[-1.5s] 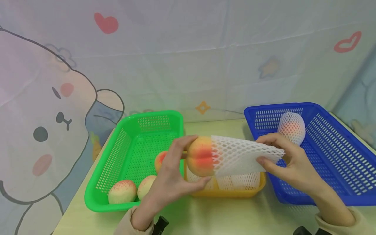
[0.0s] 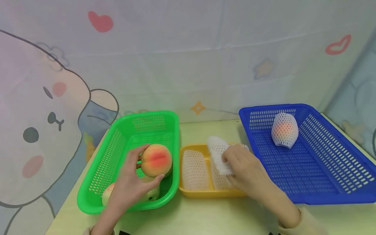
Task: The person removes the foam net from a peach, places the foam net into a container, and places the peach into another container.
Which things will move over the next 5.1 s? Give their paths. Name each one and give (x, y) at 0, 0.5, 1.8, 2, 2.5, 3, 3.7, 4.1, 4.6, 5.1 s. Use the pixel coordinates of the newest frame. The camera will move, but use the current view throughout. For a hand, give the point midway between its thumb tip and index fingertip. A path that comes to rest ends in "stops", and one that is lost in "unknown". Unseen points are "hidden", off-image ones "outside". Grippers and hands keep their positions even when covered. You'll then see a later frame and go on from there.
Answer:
yellow-orange peach with red blush: (156, 161) (136, 156) (137, 165) (137, 166) (139, 167) (138, 168) stops
white foam net: (222, 155) (218, 154) (212, 167) stops
left hand: (157, 158) (138, 152) (138, 160) (139, 161) (139, 162) (138, 162) (137, 161) (137, 161) (140, 159) (149, 160)
right hand: (226, 160) (220, 159) (203, 175) (203, 177) (202, 177) (202, 177) (204, 173) (204, 173) (206, 171) (207, 170)

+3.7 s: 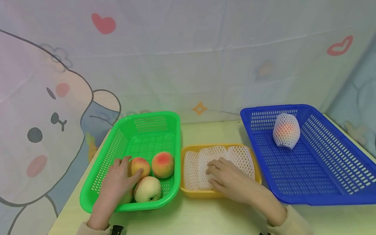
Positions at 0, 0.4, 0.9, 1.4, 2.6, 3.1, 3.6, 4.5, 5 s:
left hand: (139, 161) (139, 161) (142, 160) (151, 161) (174, 169) (179, 171) (180, 172) (183, 170) (183, 170)
right hand: (206, 173) (206, 173) (207, 172) (208, 170) (213, 166) (220, 161) (232, 161) (252, 170) (263, 171)

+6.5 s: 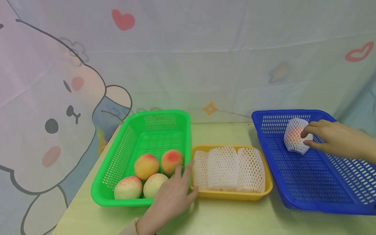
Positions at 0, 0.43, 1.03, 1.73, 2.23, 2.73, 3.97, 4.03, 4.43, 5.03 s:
pale peach with red speckles: (298, 135) (298, 135) (298, 135) (297, 135) (294, 135) (291, 134) (290, 129) (291, 128) (297, 125) (298, 129)
white foam net: (298, 136) (298, 136) (297, 136) (296, 136) (294, 135) (290, 133) (288, 129) (289, 128) (294, 126) (295, 129)
right hand: (294, 141) (292, 137) (287, 128) (293, 133) (289, 134) (283, 133) (281, 128) (282, 127) (286, 127) (288, 127)

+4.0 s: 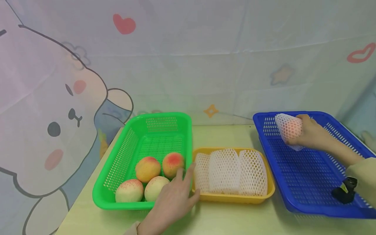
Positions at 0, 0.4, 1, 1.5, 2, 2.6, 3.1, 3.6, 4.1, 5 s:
pale peach with red speckles: (293, 129) (299, 127) (300, 131) (294, 140) (284, 155) (270, 163) (262, 170) (259, 174) (251, 183) (245, 190)
white foam net: (291, 130) (296, 127) (297, 131) (290, 139) (279, 154) (265, 163) (257, 169) (254, 173) (247, 182) (241, 191)
left hand: (194, 171) (195, 171) (194, 171) (195, 171) (195, 171) (194, 170) (197, 165) (200, 165) (211, 170) (224, 185)
right hand: (284, 128) (287, 129) (290, 129) (282, 137) (271, 149) (258, 158) (250, 164) (247, 170) (241, 178) (237, 185)

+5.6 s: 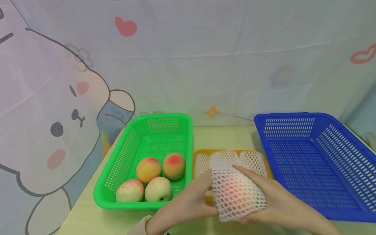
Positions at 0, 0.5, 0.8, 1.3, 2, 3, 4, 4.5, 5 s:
pale peach with red speckles: (240, 192) (235, 192) (231, 192) (227, 190) (222, 187) (212, 180) (180, 175) (167, 161) (163, 149)
white foam net: (237, 193) (236, 194) (236, 194) (235, 192) (235, 186) (239, 176) (243, 156) (225, 153) (212, 158)
left hand: (226, 192) (226, 194) (226, 193) (221, 191) (216, 188) (211, 178) (184, 172) (169, 159) (165, 148)
right hand: (233, 186) (233, 186) (233, 185) (236, 184) (245, 182) (253, 167) (254, 161) (228, 163) (212, 163)

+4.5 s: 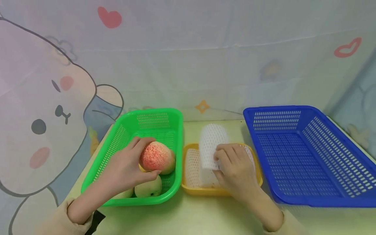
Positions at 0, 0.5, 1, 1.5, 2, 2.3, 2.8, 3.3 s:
pale peach with red speckles: (156, 157) (153, 145) (151, 137) (151, 137) (150, 141) (151, 144) (150, 146) (147, 146)
white foam net: (214, 147) (202, 152) (200, 161) (199, 163) (199, 164) (199, 164) (200, 165) hidden
left hand: (158, 155) (154, 144) (153, 136) (153, 135) (153, 138) (154, 141) (155, 142) unknown
right hand: (216, 157) (202, 157) (190, 172) (189, 173) (188, 176) stops

